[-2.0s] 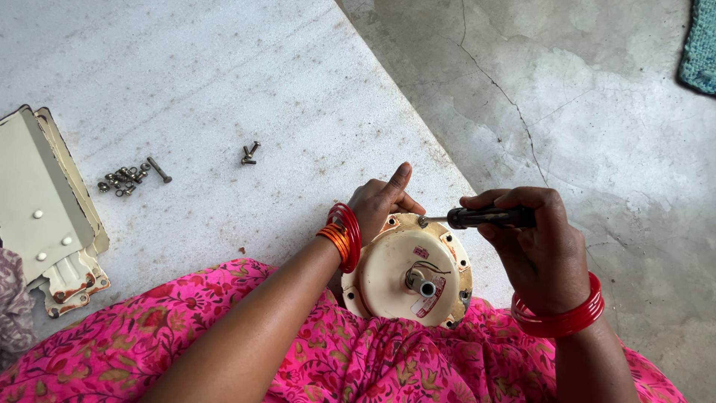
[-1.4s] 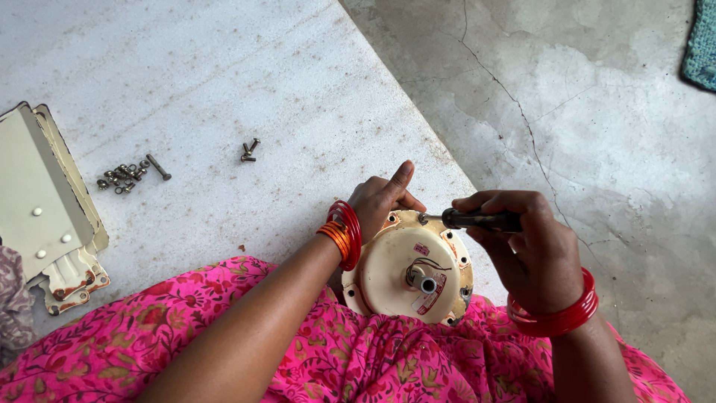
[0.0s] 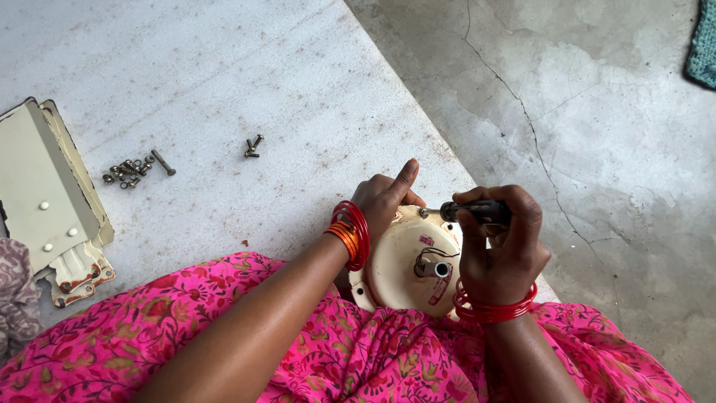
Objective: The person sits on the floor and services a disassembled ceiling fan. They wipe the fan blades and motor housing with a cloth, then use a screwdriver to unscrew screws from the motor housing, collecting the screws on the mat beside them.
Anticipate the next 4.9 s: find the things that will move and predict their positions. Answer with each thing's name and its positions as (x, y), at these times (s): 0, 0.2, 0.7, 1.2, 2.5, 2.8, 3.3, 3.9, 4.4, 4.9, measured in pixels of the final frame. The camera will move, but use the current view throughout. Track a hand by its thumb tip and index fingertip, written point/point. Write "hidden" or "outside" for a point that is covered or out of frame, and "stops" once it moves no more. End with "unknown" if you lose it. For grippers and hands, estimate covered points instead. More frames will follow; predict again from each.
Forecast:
black-handled screwdriver: (470, 212) (478, 208) (486, 201) (472, 208) (520, 185) (514, 184) (509, 186) (512, 186) (506, 191) (490, 206)
round cream fan motor housing: (414, 264) (415, 265) (412, 267) (411, 266) (410, 268) (409, 265) (415, 255) (418, 246) (418, 252) (417, 261)
short metal screw: (423, 213) (422, 213) (425, 215) (424, 214) (421, 214) (421, 214) (460, 224) (475, 255) (477, 259) (477, 268)
left hand: (415, 164)/(417, 208) (412, 164)/(416, 210) (405, 160)/(418, 208) (408, 158)/(420, 208) (407, 188)/(384, 210) (385, 224)/(378, 221) (414, 195)/(400, 200) (414, 187)/(411, 186) (410, 194)/(405, 196) (409, 211)/(406, 206)
right hand: (464, 207)/(498, 191) (470, 202)/(508, 190) (483, 203)/(509, 177) (463, 215)/(486, 191) (531, 175)/(569, 161) (538, 171)/(561, 161) (533, 169)/(533, 168) (536, 169)/(537, 172) (532, 176)/(531, 180) (514, 189)/(506, 189)

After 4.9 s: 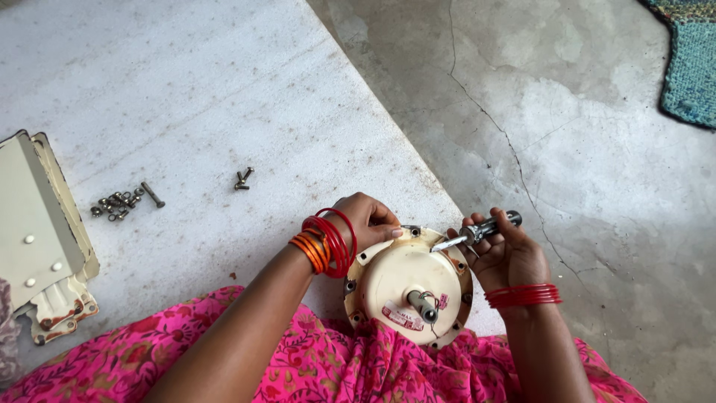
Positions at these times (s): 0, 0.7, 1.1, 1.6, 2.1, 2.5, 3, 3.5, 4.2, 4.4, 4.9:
black-handled screwdriver: (480, 232) (480, 222) (481, 210) (488, 205) (509, 204) (509, 211) (507, 212) (505, 213) (496, 208) (489, 211) (495, 221)
round cream fan motor housing: (408, 288) (411, 279) (408, 272) (408, 272) (408, 272) (409, 281) stops
short metal screw: (242, 187) (242, 187) (280, 186) (332, 184) (388, 182) (414, 225) hidden hidden (414, 226) stops
left hand: (400, 237)/(398, 231) (396, 212)/(391, 206) (267, 159)/(263, 147) (259, 166)/(250, 149) (398, 188)/(400, 177) (409, 222)/(420, 212) (410, 232)/(417, 220) stops
right hand: (503, 215)/(495, 215) (507, 207)/(505, 207) (508, 195)/(509, 192) (511, 191)/(514, 187) (534, 191)/(547, 184) (536, 198)/(547, 190) (534, 199)/(544, 191) (534, 200)/(543, 191) (505, 200)/(537, 190) (491, 205)/(528, 190) (488, 202)/(538, 214)

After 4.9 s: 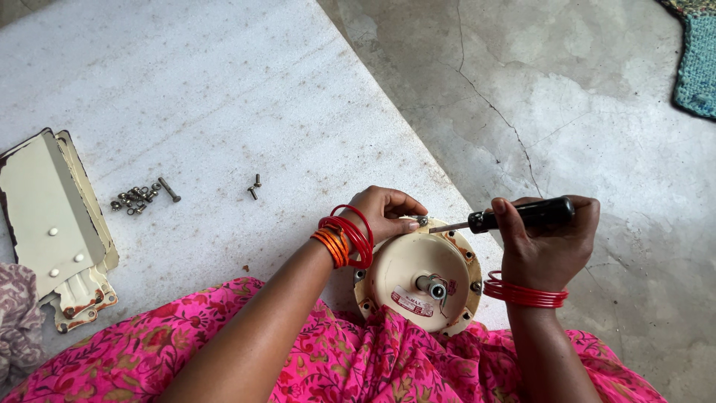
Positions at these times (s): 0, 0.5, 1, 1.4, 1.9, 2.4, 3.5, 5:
black-handled screwdriver: (505, 217) (502, 217) (497, 220) (488, 215) (473, 214) (473, 214) (474, 209) (499, 204)
right hand: (498, 198)/(548, 210) (506, 193)/(547, 214) (490, 198)/(542, 215) (482, 198)/(533, 193) (462, 220)/(495, 188) (463, 215)/(493, 196) (474, 209)/(502, 177) (545, 189)/(563, 176)

